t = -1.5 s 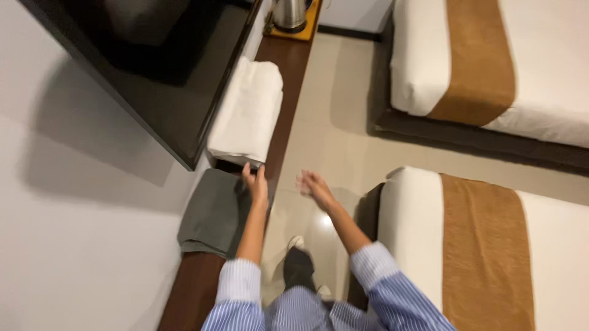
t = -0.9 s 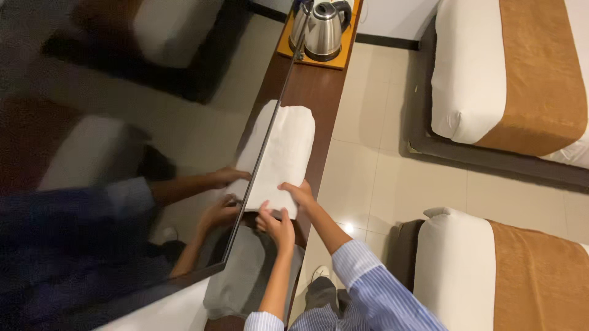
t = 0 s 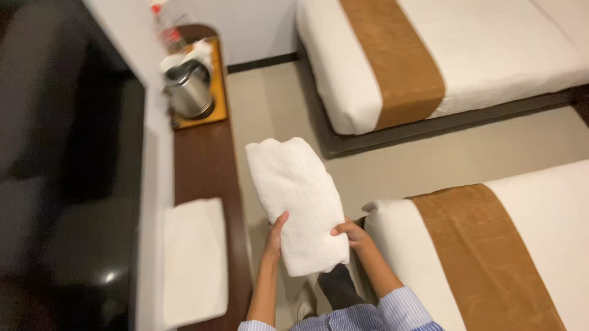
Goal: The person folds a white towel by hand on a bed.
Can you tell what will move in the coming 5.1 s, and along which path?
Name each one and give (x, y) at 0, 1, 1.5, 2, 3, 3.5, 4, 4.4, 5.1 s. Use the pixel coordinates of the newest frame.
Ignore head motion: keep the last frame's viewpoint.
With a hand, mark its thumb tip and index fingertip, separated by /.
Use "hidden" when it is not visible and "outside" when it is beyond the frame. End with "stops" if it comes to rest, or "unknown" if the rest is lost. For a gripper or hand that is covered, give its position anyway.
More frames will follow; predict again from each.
white towel: (297, 204) (424, 85) (476, 57) (508, 31) (482, 20) (495, 15) (500, 21) (518, 11) (515, 8)
left hand: (292, 207)/(291, 206) (422, 69)/(397, 89) (478, 42)/(456, 63) (500, 27)/(477, 45) (469, 42)/(458, 43) (489, 40)/(485, 40) (484, 37)/(454, 42) (505, 32)/(496, 35) (514, 32)/(503, 31)
right hand: (327, 233)/(320, 214) (429, 107)/(434, 106) (475, 80)/(480, 80) (516, 42)/(517, 43) (481, 23)/(483, 32) (503, 26)/(505, 26) (518, 27)/(522, 20) (534, 20)/(539, 12) (507, 20)/(507, 34)

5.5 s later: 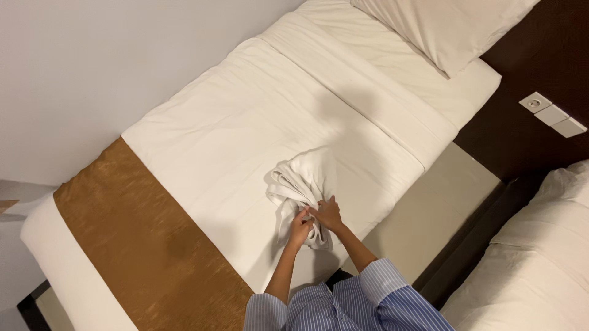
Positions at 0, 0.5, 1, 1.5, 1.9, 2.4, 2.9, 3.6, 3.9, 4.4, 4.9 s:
white towel: (302, 191) (303, 194) (304, 191) (307, 192) (310, 190) (316, 188) (319, 188) (322, 186) (322, 187) (320, 188) (318, 199)
left hand: (313, 217)/(307, 205) (299, 209)/(298, 206) (296, 197)/(297, 197) (282, 196)/(280, 195) (293, 198)/(291, 192) (305, 207)/(303, 203) (308, 204)/(306, 193) (306, 205)/(307, 197) (307, 201)/(311, 196) (296, 189)/(303, 191) (305, 214)/(301, 197)
right hand: (307, 208)/(316, 206) (325, 198)/(328, 202) (293, 201)/(311, 184) (331, 198)/(333, 184) (287, 220)/(296, 197) (313, 200)/(306, 198) (305, 193)/(310, 191) (312, 191)/(310, 189) (310, 194)/(309, 193) (327, 185)/(321, 184) (341, 169)/(336, 169)

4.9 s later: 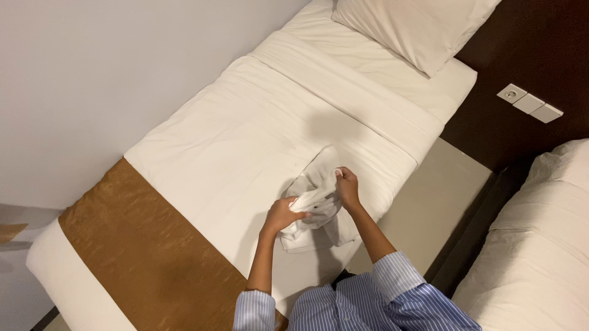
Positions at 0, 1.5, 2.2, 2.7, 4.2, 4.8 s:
white towel: (318, 200) (362, 199) (374, 208) (470, 267) (514, 251) (555, 267)
left hand: (306, 215)/(301, 199) (355, 195)/(341, 179) (360, 179)/(358, 173) (459, 227)/(464, 223) (496, 214)/(489, 208) (528, 245)/(535, 250)
right hand: (337, 170)/(332, 170) (368, 205)/(392, 201) (382, 208)/(386, 204) (479, 276)/(486, 276) (510, 288)/(526, 276) (533, 264)/(542, 265)

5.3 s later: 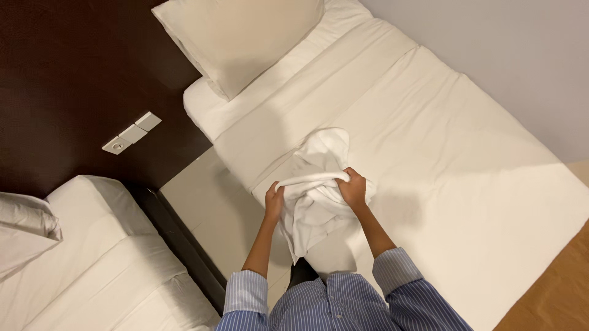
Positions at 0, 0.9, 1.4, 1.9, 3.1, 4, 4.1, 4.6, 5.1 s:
white towel: (319, 188) (336, 207) (303, 211) (247, 309) outside outside outside outside outside
left hand: (282, 187)/(288, 186) (335, 217)/(307, 202) (305, 222)/(280, 211) (251, 327)/outside outside outside outside outside outside
right hand: (336, 177)/(339, 177) (336, 215)/(361, 193) (306, 215)/(309, 205) (250, 315)/(244, 290) outside outside outside outside outside

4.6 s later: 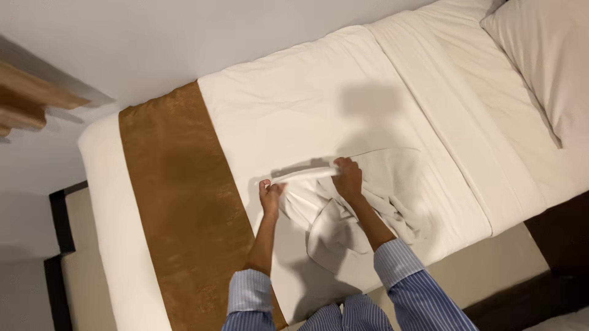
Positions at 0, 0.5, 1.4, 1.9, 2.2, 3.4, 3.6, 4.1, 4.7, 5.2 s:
white towel: (348, 204) (347, 200) (340, 214) (330, 204) (330, 206) (327, 204) (327, 202) (335, 200) (343, 201) (347, 198)
left hand: (276, 184)/(270, 180) (322, 226)/(308, 228) (293, 210)/(300, 207) (320, 226)/(309, 223) (318, 223)/(320, 228) (325, 236)/(289, 236) (327, 231)/(315, 232) (287, 215)/(290, 218) (314, 241)/(294, 237) (311, 228)/(313, 235)
right hand: (333, 172)/(335, 163) (321, 230)/(341, 231) (385, 219)/(361, 220) (322, 238)/(348, 224) (325, 230)/(352, 222) (370, 224)/(390, 223) (359, 227)/(386, 230) (377, 215)/(394, 207) (388, 232)/(416, 233) (327, 224)/(321, 240)

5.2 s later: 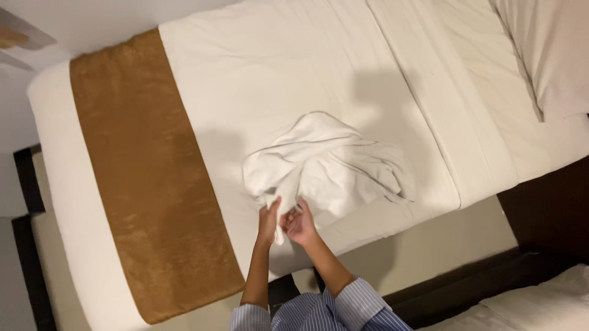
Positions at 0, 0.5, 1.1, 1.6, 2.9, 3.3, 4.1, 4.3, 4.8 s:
white towel: (320, 168) (314, 181) (313, 183) (315, 188) (289, 175) (292, 172) (286, 183) (282, 186) (276, 194)
left hand: (280, 197)/(282, 204) (244, 184)/(257, 190) (251, 235)/(251, 220) (253, 182)/(255, 185) (213, 155)/(190, 141) (232, 219)/(216, 199) (217, 248)/(214, 241) (198, 250)/(194, 247) (204, 305)/(205, 299)
right hand: (298, 194)/(291, 210) (256, 214)/(258, 217) (259, 234)/(273, 219) (252, 201)/(255, 190) (213, 122)/(212, 118) (244, 193)/(247, 178) (263, 254)/(266, 255) (246, 268)/(250, 268) outside

